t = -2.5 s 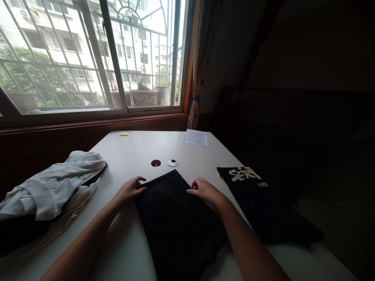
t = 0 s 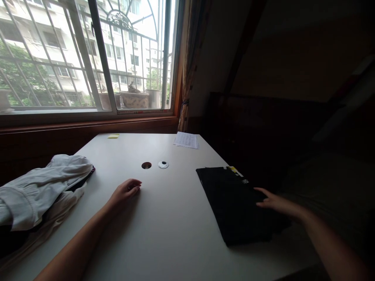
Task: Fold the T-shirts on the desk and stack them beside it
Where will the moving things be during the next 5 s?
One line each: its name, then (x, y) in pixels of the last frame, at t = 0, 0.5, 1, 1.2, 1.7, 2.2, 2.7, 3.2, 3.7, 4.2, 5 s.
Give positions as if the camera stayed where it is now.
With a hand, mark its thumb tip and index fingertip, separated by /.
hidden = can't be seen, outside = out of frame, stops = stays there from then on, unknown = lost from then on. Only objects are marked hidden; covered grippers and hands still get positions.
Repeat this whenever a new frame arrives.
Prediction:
plain black folded T-shirt: hidden (239, 205) (245, 199) (246, 200) (248, 201) (247, 200) (247, 200) (247, 197) (246, 199) (244, 199) (249, 196)

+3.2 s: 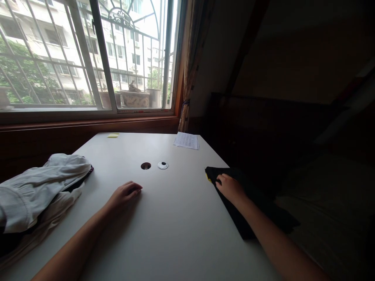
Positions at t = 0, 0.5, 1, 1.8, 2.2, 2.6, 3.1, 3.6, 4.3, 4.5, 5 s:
right hand: (219, 182)/(218, 182) (241, 201)/(230, 190) (270, 229)/(252, 222) (210, 169)/(211, 170) (209, 174)/(209, 170) (256, 206)/(254, 197) (248, 200)/(245, 189) (221, 205)/(221, 189) (224, 190)/(224, 182) (218, 176)/(219, 172) (206, 186)/(204, 177)

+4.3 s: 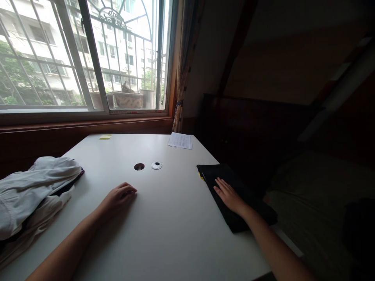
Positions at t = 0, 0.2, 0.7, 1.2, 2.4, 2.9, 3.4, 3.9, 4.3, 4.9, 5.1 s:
white T-shirt: (34, 190) (34, 190) (34, 190) (34, 190) (34, 190) (18, 192) (22, 214) (91, 240) (139, 216) (167, 188) (163, 189)
left hand: (134, 192)/(137, 193) (134, 193)/(137, 193) (133, 192)/(137, 193) (134, 192)/(137, 193) (87, 172)/(90, 165) (17, 188)/(6, 189) (118, 207)/(118, 213) (164, 267)/(170, 252) (67, 208)/(69, 187) (68, 191)/(52, 180) (73, 186)/(59, 176)
right hand: (216, 187)/(215, 180) (210, 174)/(211, 170) (198, 183)/(196, 175) (242, 192)/(244, 190) (159, 206)/(159, 193) (160, 207)/(160, 194) (160, 211)/(155, 192) (161, 212)/(153, 212) (184, 185)/(181, 180) (213, 175)/(216, 166) (195, 179)/(197, 172)

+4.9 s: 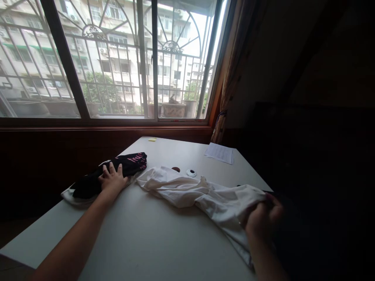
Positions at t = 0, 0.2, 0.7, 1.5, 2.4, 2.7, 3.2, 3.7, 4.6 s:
white T-shirt: (202, 197) (200, 196) (194, 194) (178, 205) (180, 202) (179, 201) (174, 202) (175, 204) (173, 206)
left hand: (127, 175)/(120, 165) (130, 173)/(124, 163) (159, 189)/(158, 178) (128, 168)/(123, 159) (177, 214)/(183, 214) (155, 181)/(155, 183) (135, 172)/(133, 169) (165, 200)/(172, 193) (162, 192)/(163, 193)
right hand: (261, 201)/(266, 191) (236, 198)/(238, 191) (214, 204)/(208, 202) (225, 196)/(221, 197) (234, 192)/(228, 189) (231, 193)/(229, 186) (216, 207)/(215, 201) (218, 206)/(216, 207) (219, 207)/(219, 209)

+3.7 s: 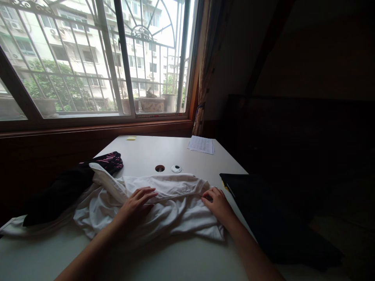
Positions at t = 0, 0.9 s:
left hand: (151, 204)/(157, 196) (145, 196)/(148, 198)

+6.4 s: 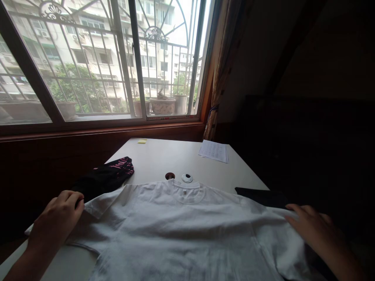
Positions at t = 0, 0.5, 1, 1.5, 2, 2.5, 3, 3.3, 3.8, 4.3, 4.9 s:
white T-shirt: (182, 233) (182, 232) (179, 227) (181, 228) (182, 227) (182, 226) (182, 223) (183, 220) stops
left hand: (83, 202)/(83, 200) (159, 205)/(160, 193) (155, 190)/(153, 179) (161, 188)/(162, 180) (167, 186)/(165, 176) (165, 179)/(162, 171) (162, 174)/(159, 167) (161, 172)/(158, 166) (160, 170)/(157, 163) (160, 168)/(157, 163) (155, 169)/(157, 166)
right hand: (287, 214)/(287, 208) (205, 203)/(204, 194) (200, 194)/(201, 183) (200, 192)/(202, 182) (201, 190)/(203, 181) (203, 182)/(207, 175) (208, 177)/(212, 171) (208, 175)/(212, 170) unknown

